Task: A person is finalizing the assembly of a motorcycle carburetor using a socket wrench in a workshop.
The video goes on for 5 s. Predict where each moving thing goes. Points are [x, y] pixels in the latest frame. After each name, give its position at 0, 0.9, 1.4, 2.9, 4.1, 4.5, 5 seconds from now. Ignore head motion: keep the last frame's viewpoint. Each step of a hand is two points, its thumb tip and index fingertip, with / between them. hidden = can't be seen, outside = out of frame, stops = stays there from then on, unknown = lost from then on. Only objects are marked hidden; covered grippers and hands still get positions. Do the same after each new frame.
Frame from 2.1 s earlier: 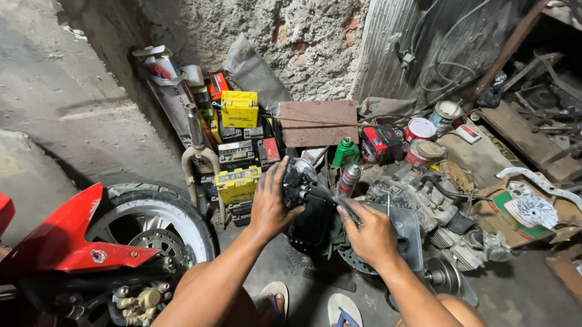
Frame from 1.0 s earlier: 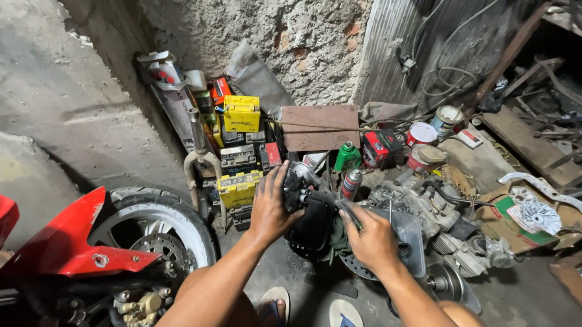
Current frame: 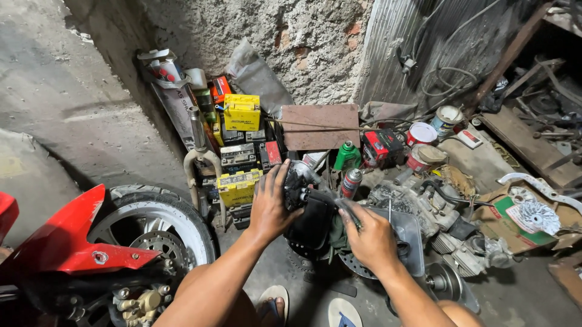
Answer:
metal carburetor: [297, 185] [299, 186] [302, 184] [314, 174] [318, 188] stops
grey cleaning toothbrush: [338, 203] [337, 203] [341, 201] [346, 183] [352, 184] [349, 189] [353, 183]
left hand: [300, 210]/[285, 163] [304, 211]/[289, 161] [307, 208]/[291, 161] [318, 192]/[313, 155] [327, 201]/[320, 169] [326, 201]/[318, 169] [322, 204]/[311, 167]
right hand: [345, 215]/[344, 201] [344, 216]/[341, 207] [346, 213]/[343, 202] [361, 204]/[357, 192] [378, 212]/[376, 201] [372, 217]/[371, 204] [387, 216]/[383, 199]

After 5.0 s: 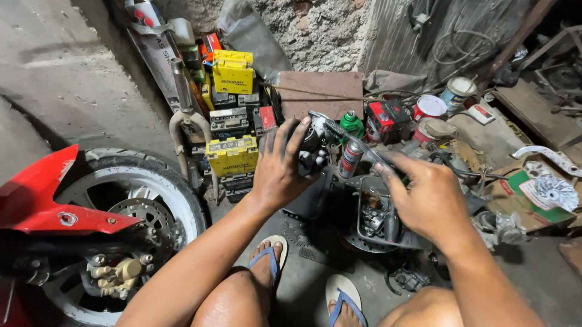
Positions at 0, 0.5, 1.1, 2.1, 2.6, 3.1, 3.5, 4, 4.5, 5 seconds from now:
metal carburetor: [312, 144] [308, 143] [309, 144] [297, 141] [299, 144] [301, 145] [304, 147] [301, 149] [301, 148] [293, 148]
grey cleaning toothbrush: [354, 142] [356, 143] [355, 146] [350, 155] [345, 152] [345, 150] [344, 154] [362, 147] [349, 159] [338, 149]
left hand: [318, 168]/[308, 120] [316, 163]/[299, 118] [316, 169]/[296, 118] [317, 166]/[257, 109] [322, 167]/[257, 110] [325, 170]/[264, 108] [324, 173]/[274, 106] [321, 177]/[270, 111] [324, 177]/[265, 110] [319, 173]/[257, 111]
right hand: [391, 177]/[387, 160] [382, 169]/[378, 155] [380, 170]/[375, 158] [379, 176]/[373, 165] [368, 175]/[361, 164] [371, 171]/[363, 157] [365, 174]/[363, 164] [381, 170]/[378, 157] [369, 179]/[360, 169] [362, 171]/[354, 159]

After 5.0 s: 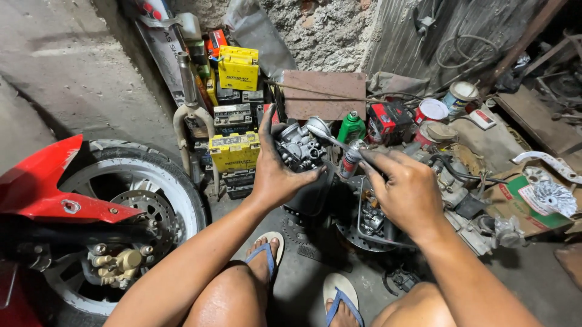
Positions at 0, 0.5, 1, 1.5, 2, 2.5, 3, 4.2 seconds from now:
metal carburetor: [301, 145] [296, 141] [300, 137] [298, 136] [300, 134] [293, 136] [282, 134] [301, 141]
grey cleaning toothbrush: [346, 148] [343, 151] [361, 144] [362, 147] [366, 155] [351, 153] [344, 149] [347, 147]
left hand: [325, 171]/[267, 107] [320, 166]/[258, 104] [321, 158]/[255, 102] [318, 152]/[254, 106] [321, 148]/[260, 108] [317, 151]/[255, 110] [310, 144]/[246, 109] [306, 136]/[278, 126]
right hand: [368, 171]/[361, 159] [360, 171]/[353, 161] [377, 170]/[374, 155] [383, 172]/[380, 157] [387, 177]/[378, 163] [375, 176]/[371, 166] [357, 165]/[351, 152] [363, 165]/[357, 151]

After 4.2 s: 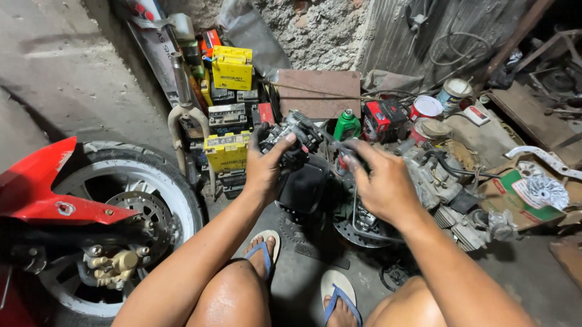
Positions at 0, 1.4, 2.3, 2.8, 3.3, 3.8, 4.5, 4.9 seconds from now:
left hand: [294, 134]/[267, 125] [289, 128]/[269, 126] [283, 126]/[264, 125] [285, 128]/[262, 125] [283, 129]/[258, 125] [288, 131]/[260, 125] [309, 139]/[266, 116] [298, 135]/[261, 120]
right hand: [351, 160]/[345, 147] [356, 165]/[350, 149] [359, 163]/[352, 150] [353, 160]/[346, 148] [354, 160]/[350, 149] [349, 154]/[344, 142] [363, 159]/[355, 147] [356, 153]/[350, 140]

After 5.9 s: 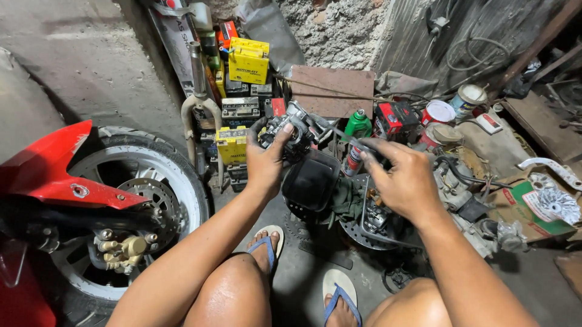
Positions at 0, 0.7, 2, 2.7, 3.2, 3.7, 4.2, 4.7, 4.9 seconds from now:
metal carburetor: [288, 133] [290, 131] [305, 137] [300, 133] [303, 134] [305, 136] stops
left hand: [288, 124]/[263, 119] [286, 120]/[265, 120] [310, 128]/[293, 128] [308, 129]/[286, 129] [319, 134]/[293, 130] [330, 151]/[294, 130] [331, 152]/[294, 127] stops

